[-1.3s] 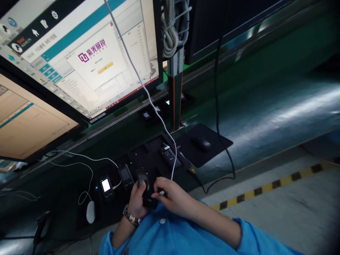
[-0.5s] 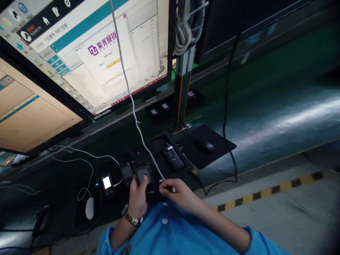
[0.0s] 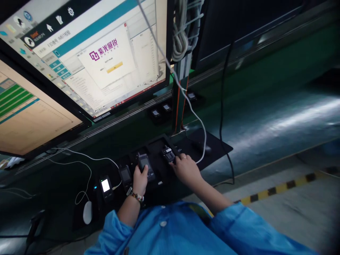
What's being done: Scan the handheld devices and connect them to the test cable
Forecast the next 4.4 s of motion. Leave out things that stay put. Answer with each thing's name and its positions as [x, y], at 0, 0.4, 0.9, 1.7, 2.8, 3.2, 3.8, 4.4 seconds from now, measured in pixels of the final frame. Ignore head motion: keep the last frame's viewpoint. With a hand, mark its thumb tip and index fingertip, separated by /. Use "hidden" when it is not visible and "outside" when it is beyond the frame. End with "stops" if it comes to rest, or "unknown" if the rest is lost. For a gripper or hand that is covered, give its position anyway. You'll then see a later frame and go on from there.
black handheld device: [169, 156] [168, 158] [162, 168] [151, 177] [156, 182] [153, 175] [146, 183] [146, 177]
white test cable with tie: [183, 91] [168, 104] [164, 110] [158, 109] [156, 113] [156, 118] [190, 92] [190, 92]
black barcode scanner with label: [181, 158] [181, 158] [181, 158] [181, 158] [181, 158] [181, 158] [183, 156] [189, 144]
left hand: [148, 165]/[145, 162] [167, 173]/[161, 163] [166, 165]/[161, 160] [147, 176]/[156, 173] [159, 181]/[156, 175] [150, 173]/[154, 175] [142, 175]/[150, 177] [137, 171]/[151, 169]
right hand: [172, 163]/[177, 162] [169, 168]/[175, 161] [169, 178]/[170, 167] [165, 187]/[161, 182] [166, 186]/[169, 190] [167, 189]/[166, 189] [186, 155]/[188, 159] [188, 153]/[183, 144]

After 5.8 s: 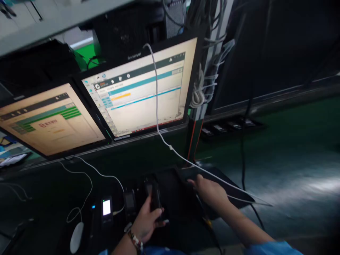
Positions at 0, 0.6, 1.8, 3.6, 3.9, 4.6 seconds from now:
black handheld device: [155, 200] hidden [172, 181] stops
white test cable with tie: [171, 147] [176, 161] [183, 155] [185, 151] stops
thin white test cable: [101, 175] [101, 175] [101, 175] [112, 180] [110, 176] [107, 174]
black barcode scanner with label: [190, 181] [195, 195] stops
black barcode scanner with blue light: [93, 215] [93, 215] [93, 215] hidden hidden [104, 215]
right hand: [194, 184]/[196, 188] [183, 213]/[180, 216] [185, 185]/[179, 188] [130, 195]/[126, 191] [137, 190]/[134, 187] [122, 211]/[128, 190]

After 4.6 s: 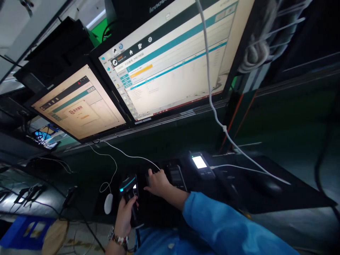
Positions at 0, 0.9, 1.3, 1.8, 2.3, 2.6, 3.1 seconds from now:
black handheld device: [151, 177] [157, 182] [159, 181] [153, 186] [153, 186] [154, 185] [138, 199]
thin white test cable: [129, 157] [130, 157] [131, 153] [127, 162] [130, 162] [129, 164] [128, 164]
black barcode scanner with blue light: [129, 190] [141, 187] [146, 178] [112, 183] [117, 192] [119, 195] [119, 195]
left hand: [136, 195]/[136, 196] [145, 194]/[145, 195] [154, 183]/[151, 182] [118, 189]/[117, 188] [118, 184]/[119, 181] [164, 190]/[150, 177] [140, 194]/[150, 195]
right hand: [145, 189]/[150, 172] [156, 171]/[156, 168] [150, 160]/[159, 164] [164, 179]/[155, 169] [165, 176]/[164, 170] [161, 177]/[161, 175] [155, 186]/[153, 184]

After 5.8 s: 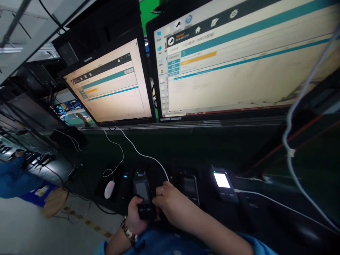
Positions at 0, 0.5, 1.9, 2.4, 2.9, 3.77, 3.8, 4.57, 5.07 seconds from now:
black handheld device: [190, 189] [190, 189] [190, 189] [190, 189] [190, 189] [218, 197] [218, 197] [239, 209] [235, 224]
black handheld device: [143, 196] [164, 176] [162, 173] stops
white test cable with tie: [291, 153] [291, 153] [291, 153] [291, 153] [293, 150] outside outside hidden hidden
thin white test cable: [143, 156] [146, 147] stops
black barcode scanner with label: [252, 208] [252, 208] [252, 208] [252, 208] [252, 208] [252, 208] [252, 208] [311, 209] [242, 213]
left hand: [141, 198]/[151, 203] [163, 170]/[164, 170] unknown
right hand: [158, 204]/[159, 213] [190, 187]/[178, 181] unknown

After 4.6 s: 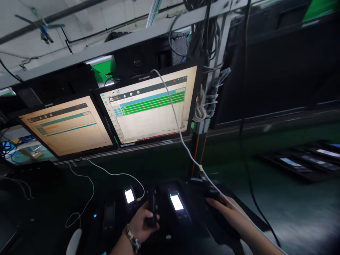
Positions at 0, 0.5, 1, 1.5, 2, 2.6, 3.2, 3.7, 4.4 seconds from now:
black handheld device: [152, 208] [143, 211] [141, 217] [147, 220] [145, 222] [145, 221] [146, 217] [145, 221] [155, 211]
white test cable with tie: [201, 168] [201, 168] [201, 168] [201, 168] [201, 168] [201, 168] [201, 168] [201, 168] [169, 169]
black barcode scanner with label: [211, 198] [175, 215] [169, 209] [174, 210] [175, 212] [178, 210] [191, 199] [196, 209] [201, 222]
left hand: [152, 215]/[153, 204] [136, 212]/[148, 202] [144, 221]/[146, 213] [148, 236]/[152, 217] [140, 244]/[153, 220] [139, 242]/[150, 218] [144, 234]/[150, 213] [152, 240]/[147, 211] [169, 232]/[152, 204]
right hand: [205, 198]/[204, 199] [173, 230]/[171, 223] [169, 220]/[163, 212] [175, 224]/[169, 217] [176, 227]/[170, 220] [179, 226]/[173, 223] [188, 206]/[189, 203] unknown

